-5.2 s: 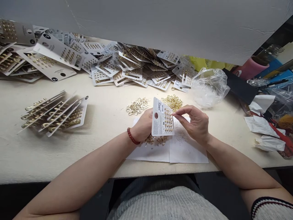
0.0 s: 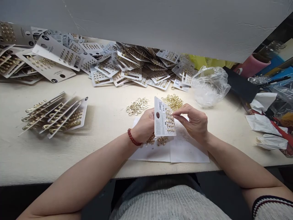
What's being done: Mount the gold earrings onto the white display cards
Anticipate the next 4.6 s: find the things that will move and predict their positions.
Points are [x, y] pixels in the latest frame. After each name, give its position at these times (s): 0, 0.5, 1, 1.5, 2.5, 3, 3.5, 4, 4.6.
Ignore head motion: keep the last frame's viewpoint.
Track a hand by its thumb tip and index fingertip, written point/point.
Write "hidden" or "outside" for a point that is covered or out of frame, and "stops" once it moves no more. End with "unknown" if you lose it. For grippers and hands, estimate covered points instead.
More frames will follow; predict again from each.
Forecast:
white display card with gold earrings: [164, 118] [164, 119] [164, 119] [164, 119] [173, 115] [181, 109] [186, 106] [184, 109] [184, 109]
left hand: [175, 119]/[169, 119] [171, 115]/[171, 118] [171, 116]/[172, 119] [173, 117]/[172, 119] [175, 120]/[169, 120] [168, 116]/[167, 116] [142, 96]/[144, 98] [144, 106]/[146, 107] [148, 105]/[151, 104]
right hand: [175, 116]/[173, 115] [175, 116]/[174, 117] [175, 116]/[175, 117] [175, 116]/[176, 118] [174, 117]/[172, 119] [179, 114]/[177, 113] [187, 104]/[184, 106] [184, 106]/[183, 111] [184, 106]/[186, 115]

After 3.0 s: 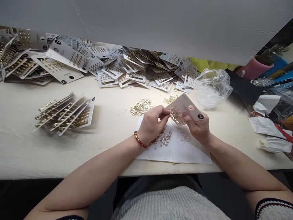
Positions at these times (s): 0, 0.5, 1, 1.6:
left hand: [171, 116]/[170, 116] [146, 97]/[148, 99] [148, 107]/[149, 108] [152, 106]/[155, 105]
right hand: [182, 115]/[180, 114] [189, 105]/[187, 107] [187, 107]/[186, 112] [187, 107]/[189, 116]

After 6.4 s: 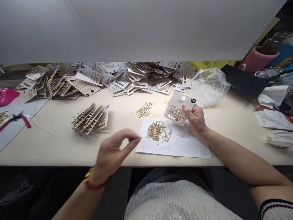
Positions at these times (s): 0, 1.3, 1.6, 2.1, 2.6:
white display card with gold earrings: [180, 108] [159, 121] [149, 112] [151, 114] [151, 114]
left hand: [140, 138]/[140, 134] [162, 112]/[164, 115] [159, 110]/[160, 113] [161, 112]/[161, 116] [159, 111]/[161, 116]
right hand: [183, 105]/[181, 109] [175, 122]/[166, 108] [173, 117]/[173, 119] [170, 127]/[172, 129] [170, 127]/[172, 130]

